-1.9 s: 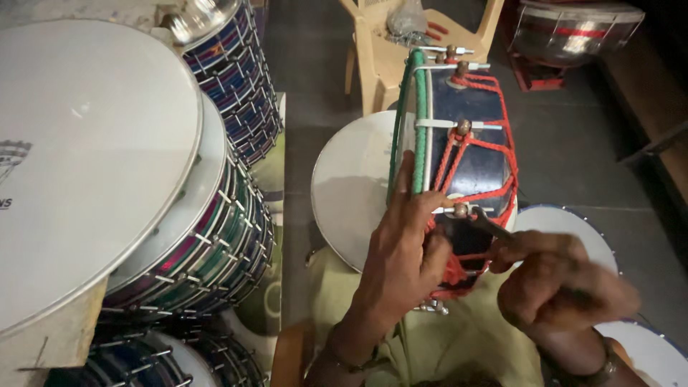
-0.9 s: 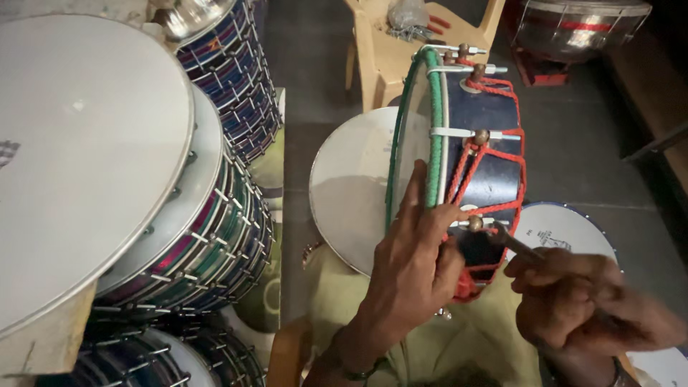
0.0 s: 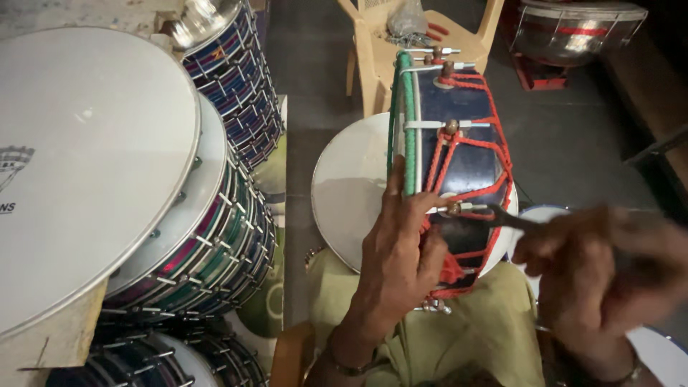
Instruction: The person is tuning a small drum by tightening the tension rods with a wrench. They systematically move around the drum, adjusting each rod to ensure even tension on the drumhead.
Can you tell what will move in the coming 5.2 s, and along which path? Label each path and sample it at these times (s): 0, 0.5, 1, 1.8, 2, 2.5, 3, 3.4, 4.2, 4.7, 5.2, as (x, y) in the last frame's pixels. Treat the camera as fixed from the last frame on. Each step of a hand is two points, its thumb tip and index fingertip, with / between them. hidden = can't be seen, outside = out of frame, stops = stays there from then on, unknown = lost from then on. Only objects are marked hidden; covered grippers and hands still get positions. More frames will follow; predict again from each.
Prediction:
small blue drum with red rope: (451, 177) (448, 168) (443, 165) (464, 191) (468, 192) (482, 196) (474, 187) (487, 208) (474, 189) (512, 221) (509, 244)
metal wrench: (532, 227) (506, 253) (502, 261) (511, 243) (527, 263) (547, 217) (538, 181) (581, 173) (531, 168) (572, 237) (634, 305)
left hand: (433, 229)/(439, 190) (433, 232)/(437, 188) (433, 235)/(442, 196) (455, 148)/(440, 102) (439, 149)/(442, 130) (476, 206)/(489, 176) (471, 201)/(478, 167) (481, 200)/(490, 171) (473, 187)/(480, 152) (499, 200)/(476, 139) (487, 202)/(493, 190)
right hand: (574, 237)/(572, 220) (522, 285)/(495, 271) (510, 292)/(500, 287) (533, 255)/(534, 268) (568, 296)/(562, 287) (608, 253)/(617, 228) (581, 165)/(612, 154) (653, 151)/(663, 136) (556, 157)/(589, 141) (611, 251)/(633, 241) outside

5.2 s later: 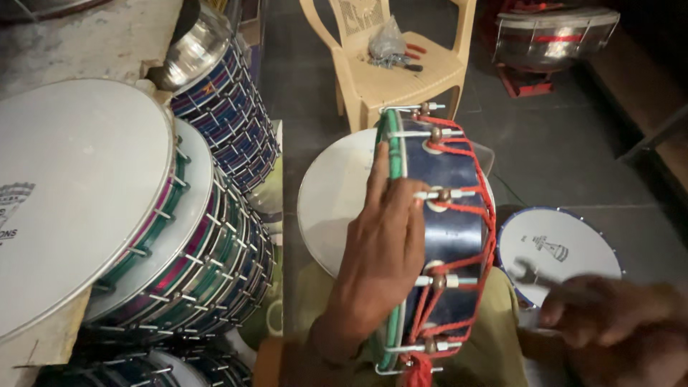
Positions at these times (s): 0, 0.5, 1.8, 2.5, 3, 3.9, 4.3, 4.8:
small blue drum with red rope: (436, 236) (422, 233) (419, 241) (413, 232) (413, 248) (420, 247) (419, 233) (414, 235)
metal wrench: (554, 285) (481, 247) (499, 180) (467, 215) (510, 245) (521, 220) (469, 246) (465, 210)
left hand: (414, 201)/(421, 190) (405, 234)/(414, 216) (403, 244)/(409, 224) (403, 238)/(410, 219) (403, 246)/(407, 222) (401, 236)/(380, 177) (404, 239)/(374, 174) (403, 230)/(364, 166)
right hand: (659, 357)/(608, 355) (527, 257)/(540, 241) (538, 134)/(532, 144) (505, 177)/(508, 164) (596, 268)/(551, 273) (590, 222)/(568, 205) (489, 296)/(502, 290) (493, 183)/(515, 163)

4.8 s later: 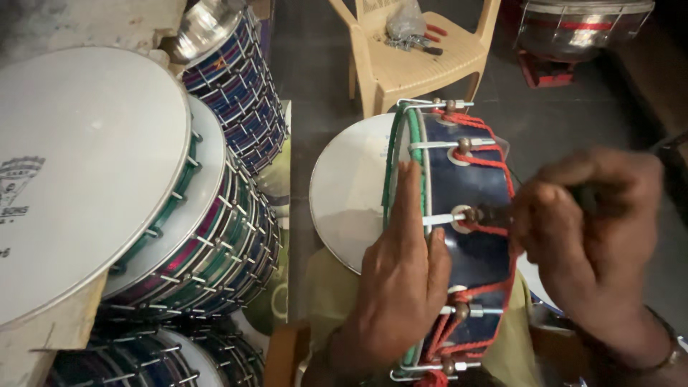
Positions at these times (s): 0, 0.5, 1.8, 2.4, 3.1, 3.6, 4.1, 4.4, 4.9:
small blue drum with red rope: (451, 239) (419, 220) (418, 186) (429, 184) (442, 183) (436, 178) (433, 186) (437, 185) (440, 185)
metal wrench: (510, 215) outside hidden hidden (553, 222) (484, 215) (493, 177) (496, 210) (482, 147)
left hand: (438, 231)/(402, 161) (364, 173)/(338, 125) (375, 264)/(331, 215) (405, 203)/(409, 193) (436, 198)/(441, 184) stops
right hand: (545, 189)/(571, 169) outside/(685, 184) (443, 151)/(437, 156) (430, 150)/(434, 156) (632, 221)/(606, 222) (509, 229)/(521, 225) (535, 129)/(534, 114) (535, 229)/(544, 216) (478, 106)/(472, 95)

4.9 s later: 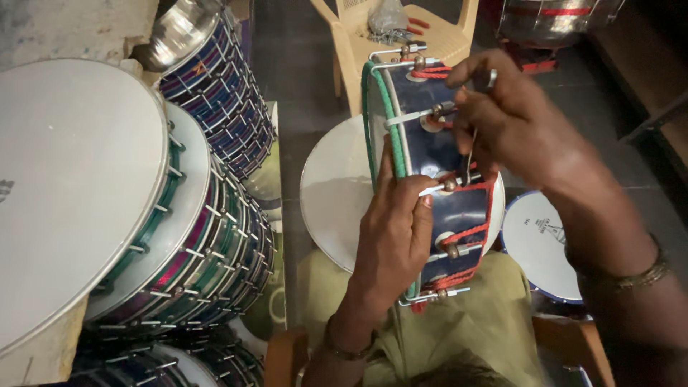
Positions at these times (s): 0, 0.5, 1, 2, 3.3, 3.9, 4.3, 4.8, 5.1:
metal wrench: (475, 134) (489, 189) (496, 150) (516, 164) (487, 185) (530, 169) (483, 181) (526, 170) (496, 190)
right hand: (469, 91)/(461, 79) (528, 197)/(560, 174) (521, 90)/(525, 66) (561, 127)/(571, 98) (527, 188)/(535, 173) (594, 142)/(596, 115) (518, 168)/(525, 160) (589, 144)/(577, 123) (532, 188)/(543, 176)

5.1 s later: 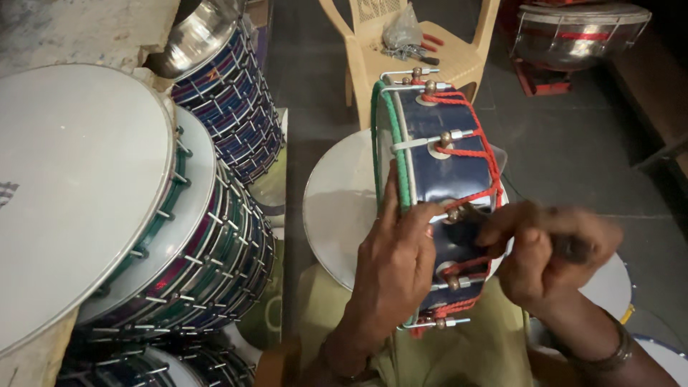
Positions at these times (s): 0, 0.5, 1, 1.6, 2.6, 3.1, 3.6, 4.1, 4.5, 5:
small blue drum with red rope: (439, 200) (438, 199) (437, 198) (452, 217) (449, 225) (449, 240) stops
metal wrench: (495, 224) (476, 187) (486, 215) (502, 182) (509, 228) (488, 184) (504, 230) (489, 175) (508, 239) (493, 194)
left hand: (424, 228)/(441, 196) (424, 226)/(440, 196) (424, 228)/(437, 198) (441, 169)/(421, 120) (439, 233)/(438, 197) (435, 246)/(407, 168) (433, 247)/(402, 169) (435, 256)/(410, 176) stops
right hand: (532, 226)/(545, 213) (494, 128)/(490, 116) (526, 201)/(542, 188) (505, 139)/(500, 115) (546, 237)/(582, 235) (502, 134)/(503, 119) (544, 236)/(563, 225) (477, 127)/(472, 124) (541, 248)/(561, 238) (494, 131)/(495, 115)

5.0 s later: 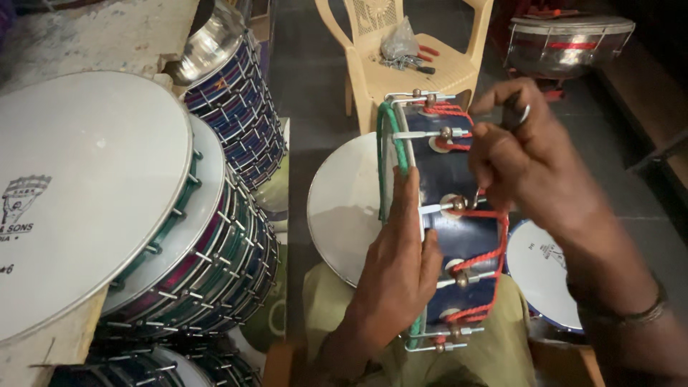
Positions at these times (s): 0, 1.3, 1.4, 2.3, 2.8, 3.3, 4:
small blue drum with red rope: (445, 220) (447, 221) (446, 218) (459, 253) (467, 255) (471, 256) (473, 254)
metal wrench: (483, 183) (520, 221) (499, 215) (512, 295) (554, 249) (515, 183) (509, 208)
left hand: (434, 236)/(406, 167) (441, 238)/(412, 169) (441, 238)/(412, 169) (442, 216)/(436, 169) (452, 242)/(455, 199) (462, 262)/(416, 185) (460, 254)/(417, 178)
right hand: (482, 128)/(483, 114) (573, 228)/(565, 210) (536, 226)/(548, 205) (539, 314)/(536, 301) (610, 266)/(624, 241) (501, 142)/(492, 116) (518, 152)/(512, 141)

